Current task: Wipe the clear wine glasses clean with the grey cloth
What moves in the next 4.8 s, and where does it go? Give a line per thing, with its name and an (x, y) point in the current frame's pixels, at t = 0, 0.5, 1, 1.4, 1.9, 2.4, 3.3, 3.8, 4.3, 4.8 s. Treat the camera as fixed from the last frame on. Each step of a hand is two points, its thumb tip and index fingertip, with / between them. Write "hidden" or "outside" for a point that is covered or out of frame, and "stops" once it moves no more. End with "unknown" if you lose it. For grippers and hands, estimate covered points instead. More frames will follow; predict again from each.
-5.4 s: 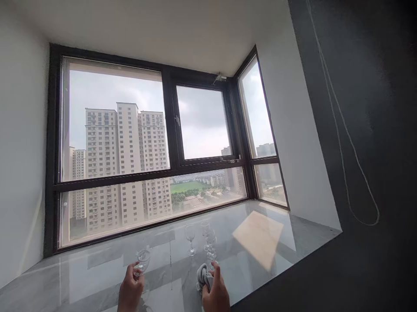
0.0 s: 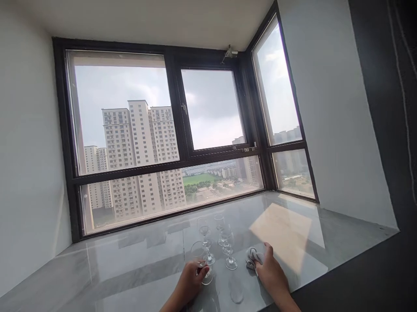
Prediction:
grey cloth: (253, 259) (255, 258) (254, 253) (253, 254) (253, 253) stops
clear wine glass: hidden (204, 265) (202, 257) (201, 256) (200, 257) (200, 256) (194, 254) (194, 252) (157, 250) (153, 249)
right hand: (260, 257)/(265, 244) (260, 251)/(266, 241) (258, 249)/(264, 241) stops

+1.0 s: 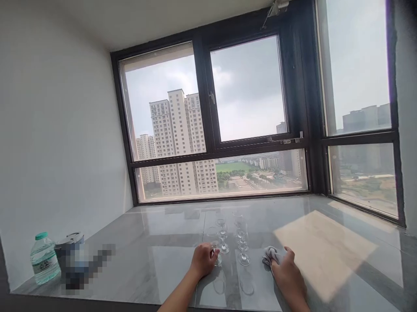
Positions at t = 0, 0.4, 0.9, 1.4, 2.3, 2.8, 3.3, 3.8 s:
clear wine glass: (214, 245) (213, 244) (212, 245) (212, 243) (207, 240) (208, 239) (180, 227) (176, 227)
left hand: (216, 251)/(213, 259) (215, 250)/(212, 258) (215, 249)/(212, 259) (215, 250)/(213, 259) (212, 249)/(211, 254) (212, 249)/(210, 254) (182, 236)/(182, 240) (199, 240)/(199, 246)

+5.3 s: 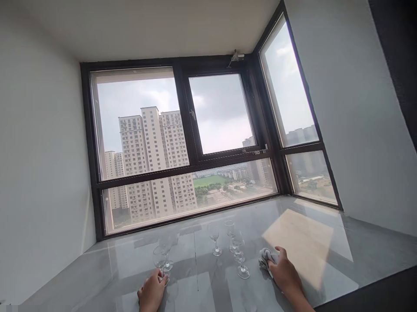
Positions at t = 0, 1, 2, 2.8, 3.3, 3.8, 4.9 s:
clear wine glass: (241, 259) (241, 259) (189, 284) (156, 284) stops
clear wine glass: (215, 239) (215, 239) (215, 239) (215, 239) (214, 237) (183, 247) (183, 245)
clear wine glass: (236, 245) (236, 245) (236, 245) (236, 245) (236, 245) (236, 245) (208, 249)
left hand: (164, 275)/(164, 281) (220, 277)/(218, 275) (191, 303)/(193, 299) (198, 301)/(197, 307) (226, 257)/(222, 250) (197, 262)/(191, 260) (223, 276)/(216, 266)

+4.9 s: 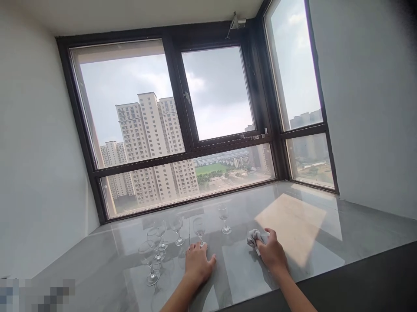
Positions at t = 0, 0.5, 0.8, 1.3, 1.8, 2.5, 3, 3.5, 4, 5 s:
grey cloth: (255, 239) (255, 240) (255, 239) (257, 239) (255, 239) (220, 238) (222, 234) (221, 242) stops
clear wine glass: (200, 231) (177, 238) stops
clear wine glass: (225, 218) (225, 218) (225, 218) (215, 232) (202, 245) (208, 232) (216, 237) (209, 233) (205, 234) (207, 227)
left hand: (213, 255)/(208, 246) (194, 260)/(187, 249) (230, 247)/(227, 234) (221, 253)/(223, 245) (197, 262)/(202, 269) (200, 243)/(204, 236) (208, 247)/(211, 247) (206, 242)/(207, 248) (205, 241)/(206, 246) (196, 244)/(200, 242)
right hand: (260, 236)/(265, 230) (259, 236)/(265, 229) (260, 237)/(265, 229) (260, 236)/(265, 229) (259, 236)/(264, 230) (225, 244)/(224, 226) (225, 238)/(224, 225) (225, 243)/(226, 225) stops

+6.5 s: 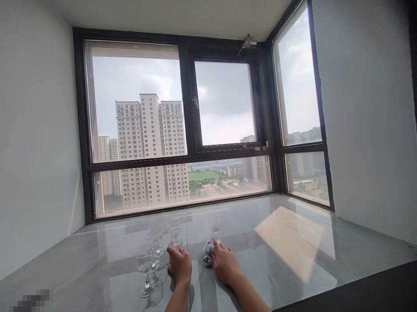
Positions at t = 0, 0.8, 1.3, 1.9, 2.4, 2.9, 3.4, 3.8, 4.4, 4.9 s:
grey cloth: (209, 253) (213, 249) (222, 239) (225, 238) (223, 241) (209, 261) (194, 272) (212, 258) (214, 255) (216, 255)
clear wine glass: (177, 243) (196, 237) (212, 247) (207, 241) (198, 243) (198, 241) (198, 241) (225, 238) stops
clear wine glass: (216, 227) (224, 223) stops
left hand: (177, 250)/(171, 242) (191, 248)/(191, 235) (200, 255)/(206, 241) (203, 250)/(204, 254) (198, 246)/(200, 255) (183, 250)/(186, 243) (180, 246)/(181, 237) (181, 247)/(183, 241) (182, 247)/(185, 244) (182, 246)/(186, 249)
right hand: (214, 254)/(210, 239) (219, 254)/(215, 235) (224, 240)/(227, 230) (228, 238)/(233, 229) (225, 240)/(228, 231) (216, 262)/(210, 247) (204, 277)/(193, 257) (222, 264)/(215, 246) (225, 260)/(218, 244) (226, 257)/(222, 243)

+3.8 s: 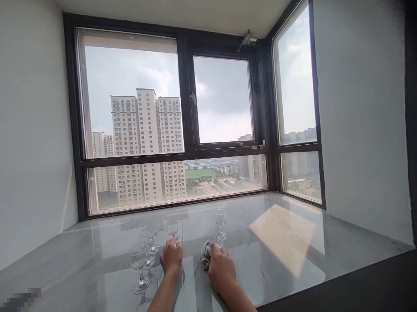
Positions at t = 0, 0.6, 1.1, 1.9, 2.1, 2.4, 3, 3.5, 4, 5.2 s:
grey cloth: (207, 254) (209, 252) (211, 251) (214, 248) (213, 250) (205, 249) (221, 236) (216, 243) (195, 267) (216, 260)
clear wine glass: (173, 231) (174, 230) (175, 230) (176, 230) (177, 231) (192, 232) (210, 241) (201, 245) (199, 239) (232, 243)
left hand: (177, 244)/(178, 238) (177, 244)/(180, 241) (177, 243)/(181, 246) (179, 242)/(181, 246) (178, 243)/(179, 244) (185, 243)/(189, 237) (198, 252)/(205, 247) (200, 249)/(201, 250) (174, 242)/(178, 236) (179, 251)/(185, 249)
right hand: (216, 260)/(210, 242) (219, 256)/(213, 240) (220, 253)/(217, 239) (221, 250)/(218, 238) (221, 251)/(216, 238) (213, 255)/(207, 238) (223, 241)/(226, 231) (219, 247)/(222, 233) (206, 277)/(195, 256) (223, 266)/(223, 253)

